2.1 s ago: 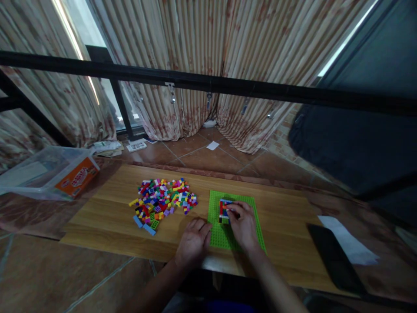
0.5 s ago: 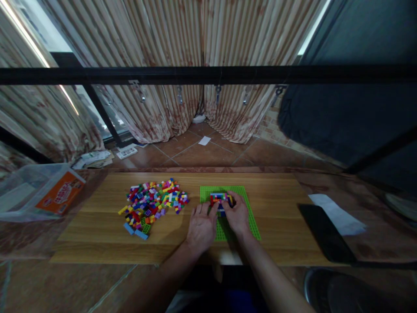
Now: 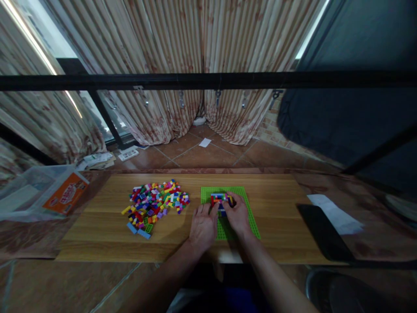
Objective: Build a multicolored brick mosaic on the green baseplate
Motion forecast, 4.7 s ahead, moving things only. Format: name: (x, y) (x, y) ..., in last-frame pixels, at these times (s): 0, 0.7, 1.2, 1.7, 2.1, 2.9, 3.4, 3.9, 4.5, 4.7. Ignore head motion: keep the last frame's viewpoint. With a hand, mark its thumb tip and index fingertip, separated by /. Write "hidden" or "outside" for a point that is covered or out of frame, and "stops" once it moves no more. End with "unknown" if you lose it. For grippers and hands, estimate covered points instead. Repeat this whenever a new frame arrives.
small dark green brick: hidden hidden hidden hidden (192, 215) (194, 215) (217, 201) (218, 202) (215, 198) (215, 198)
left hand: (216, 216)/(218, 204) (212, 217)/(215, 201) (216, 219)/(218, 201) (213, 219)/(217, 199) (181, 219)/(183, 204) (193, 217)/(197, 218) (217, 204)/(219, 204) (216, 203)/(219, 203) (212, 202)/(214, 197) (213, 202)/(214, 196)

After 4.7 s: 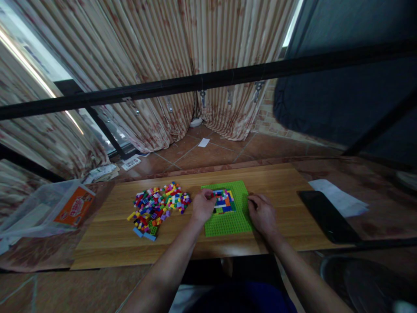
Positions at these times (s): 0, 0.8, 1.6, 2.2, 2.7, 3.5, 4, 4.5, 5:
small light blue brick: hidden hidden hidden hidden (182, 210) (209, 200) (216, 198) stops
left hand: (213, 199)/(214, 194) (214, 198)/(214, 194) (218, 199)/(214, 191) (172, 219)/(179, 215) (180, 215)/(184, 212) (208, 202)/(212, 200) (213, 200)/(217, 198) (212, 201)/(215, 196) (212, 199)/(212, 194)

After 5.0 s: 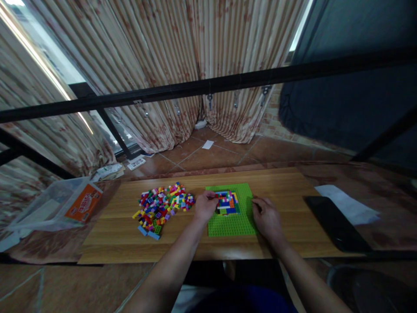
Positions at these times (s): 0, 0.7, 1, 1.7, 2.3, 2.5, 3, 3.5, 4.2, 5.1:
left hand: (215, 201)/(216, 196) (216, 201)/(217, 197) (210, 201)/(213, 197) (146, 225)/(136, 218) (163, 219)/(153, 211) (165, 223)/(156, 213) (166, 227)/(158, 214) (177, 235)/(176, 215) (167, 231)/(168, 217) (167, 227)/(167, 217)
right hand: (254, 205)/(250, 202) (254, 205)/(250, 202) (254, 205)/(250, 203) (253, 208)/(252, 205) (191, 207)/(189, 199) (179, 205)/(179, 195) (182, 233)/(174, 217) (191, 222)/(185, 221) (192, 223)/(187, 221) (196, 225)/(193, 226)

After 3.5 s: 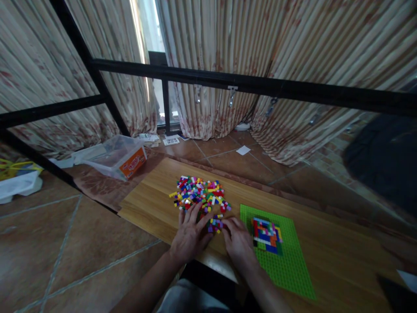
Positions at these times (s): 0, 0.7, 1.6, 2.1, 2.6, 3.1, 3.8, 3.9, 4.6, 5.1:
small mauve brick: hidden (223, 226) (238, 235) (288, 247) (285, 241) (271, 232) (274, 231) (274, 231) (270, 230) hidden
left hand: (208, 233)/(213, 214) (200, 225)/(205, 212) (201, 221)/(204, 211) stops
right hand: (226, 229)/(219, 223) (227, 230)/(222, 224) (238, 237)/(233, 236) (291, 252)/(286, 247) (287, 246)/(280, 240) (274, 235)/(267, 232) (277, 235)/(276, 232) (276, 233)/(276, 230) (273, 232)/(272, 230) (248, 237)/(242, 234)

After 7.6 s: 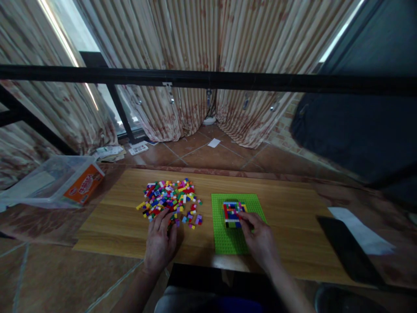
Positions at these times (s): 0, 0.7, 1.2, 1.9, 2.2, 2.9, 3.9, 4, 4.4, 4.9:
small dark blue brick: hidden hidden hidden hidden hidden hidden (192, 207) (193, 207) (218, 223) (241, 222)
right hand: (242, 220)/(237, 215) (238, 215)/(233, 214) (242, 215)/(240, 214) (239, 212)/(239, 213) (240, 212)/(239, 213) (213, 208)/(207, 206) (193, 208)/(193, 209) (194, 208)/(193, 210) (216, 226)/(213, 221) (240, 224)/(239, 220)

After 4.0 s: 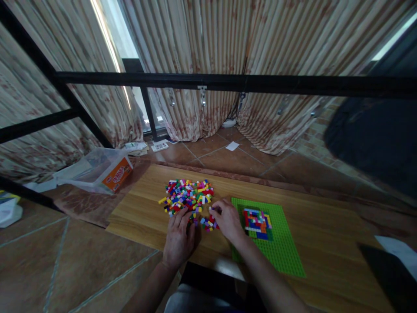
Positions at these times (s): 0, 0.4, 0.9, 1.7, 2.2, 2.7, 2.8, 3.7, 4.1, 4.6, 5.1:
small dark blue brick: (212, 209) (238, 229) (264, 233) (253, 221) (253, 219) hidden hidden hidden hidden hidden hidden
small white brick: (210, 209) (210, 209) (210, 209) (210, 209) (210, 209) (210, 209) (210, 209) (210, 209) (210, 209) (224, 218) (241, 231)
right hand: (213, 209)/(212, 211) (236, 232)/(233, 226) (263, 235)/(261, 230) (256, 224)/(250, 225) (258, 222)/(252, 221) (263, 231)/(254, 221) (262, 231)/(253, 221) (240, 234)/(231, 226) (216, 214)/(209, 212) (211, 208)/(207, 210) (245, 233)/(240, 226)

